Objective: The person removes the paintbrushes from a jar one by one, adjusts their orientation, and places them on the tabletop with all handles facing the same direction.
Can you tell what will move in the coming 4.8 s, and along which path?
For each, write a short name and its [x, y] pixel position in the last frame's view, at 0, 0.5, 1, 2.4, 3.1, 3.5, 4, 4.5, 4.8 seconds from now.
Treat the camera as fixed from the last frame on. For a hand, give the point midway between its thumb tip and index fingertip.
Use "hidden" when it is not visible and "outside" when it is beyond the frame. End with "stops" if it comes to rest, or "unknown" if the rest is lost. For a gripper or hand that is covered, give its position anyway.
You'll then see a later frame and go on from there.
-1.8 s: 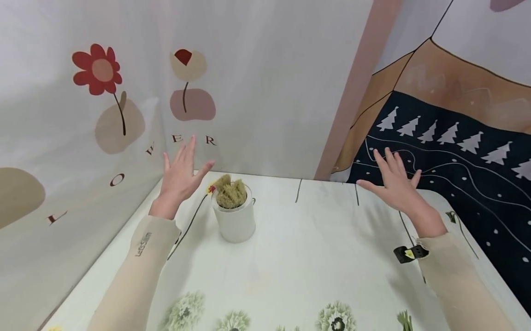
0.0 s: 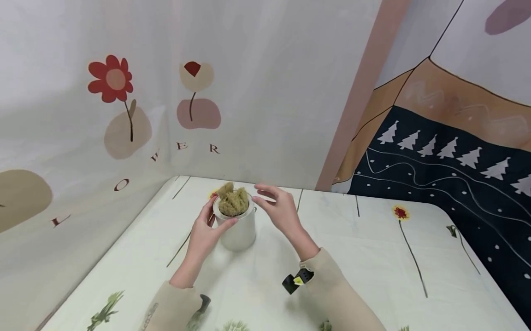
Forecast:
narrow paintbrush with orange handle: hidden hidden hidden [246, 187] [259, 170] [272, 169] [286, 175] [294, 187] [296, 194]
right hand: [246, 193] [238, 198] [236, 198] [235, 180] [255, 154] [273, 148] [289, 154] [298, 167] [298, 176]

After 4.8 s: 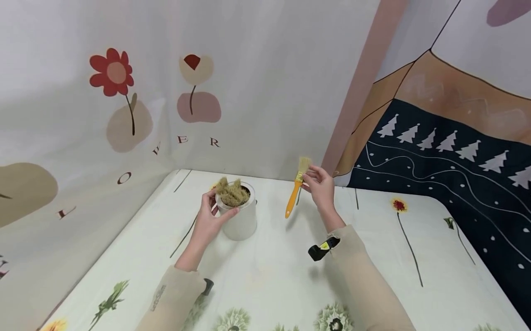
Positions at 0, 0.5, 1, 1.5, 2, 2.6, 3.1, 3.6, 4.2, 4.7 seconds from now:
narrow paintbrush with orange handle: [296, 188] [297, 198] [293, 210] [292, 216] [292, 222] stops
right hand: [298, 170] [298, 183] [293, 196] [291, 201] [294, 197] [280, 190] [265, 188] [256, 190] [246, 193] [235, 197]

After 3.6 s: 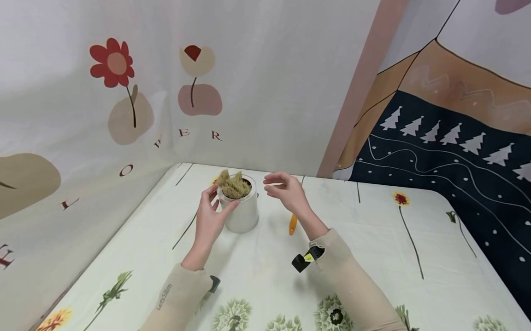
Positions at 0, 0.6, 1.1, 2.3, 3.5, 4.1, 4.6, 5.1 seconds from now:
wide paintbrush with orange handle: hidden hidden hidden [236, 183] [259, 157] [284, 148] [295, 155] [301, 162]
right hand: [258, 183] [247, 186] [237, 190] [234, 183] [268, 135] [294, 122] [305, 128] [310, 136]

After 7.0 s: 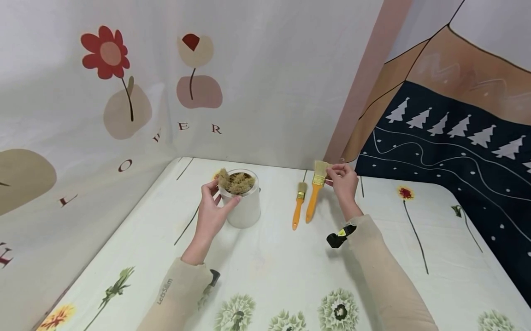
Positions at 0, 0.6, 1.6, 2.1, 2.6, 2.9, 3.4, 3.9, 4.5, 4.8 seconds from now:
wide paintbrush with orange handle: [316, 189] [315, 198] [314, 205] stops
right hand: [324, 167] [322, 178] [319, 185] [320, 182] [322, 178] [322, 178] [319, 178] [312, 179] [303, 184] [297, 186]

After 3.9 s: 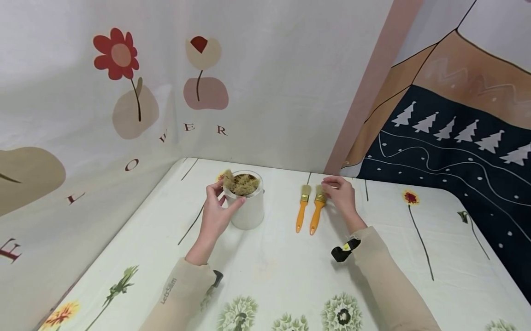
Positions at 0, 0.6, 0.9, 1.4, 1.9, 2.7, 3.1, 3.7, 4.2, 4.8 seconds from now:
wide paintbrush with orange handle: hidden hidden hidden hidden hidden hidden hidden [243, 186] [247, 185] [255, 175]
right hand: [317, 182] [307, 186] [301, 189] [291, 194] [281, 194] [258, 191] [245, 189] [241, 190] [246, 176] [262, 154]

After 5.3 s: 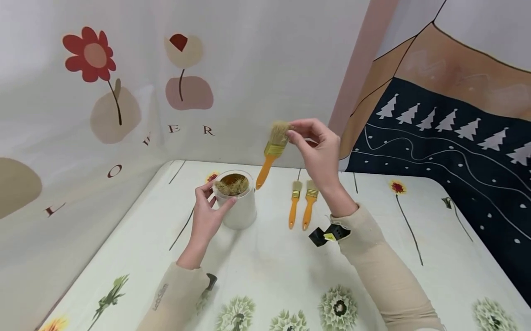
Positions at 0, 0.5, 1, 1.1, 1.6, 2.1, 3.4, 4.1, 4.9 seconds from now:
wide paintbrush with orange handle: [272, 154] [313, 154] [329, 172] [331, 174] [331, 184] [330, 191] [327, 204] stops
right hand: [282, 130] [321, 127] [337, 143] [338, 146] [338, 157] [336, 166] [332, 183] [334, 180] [328, 175]

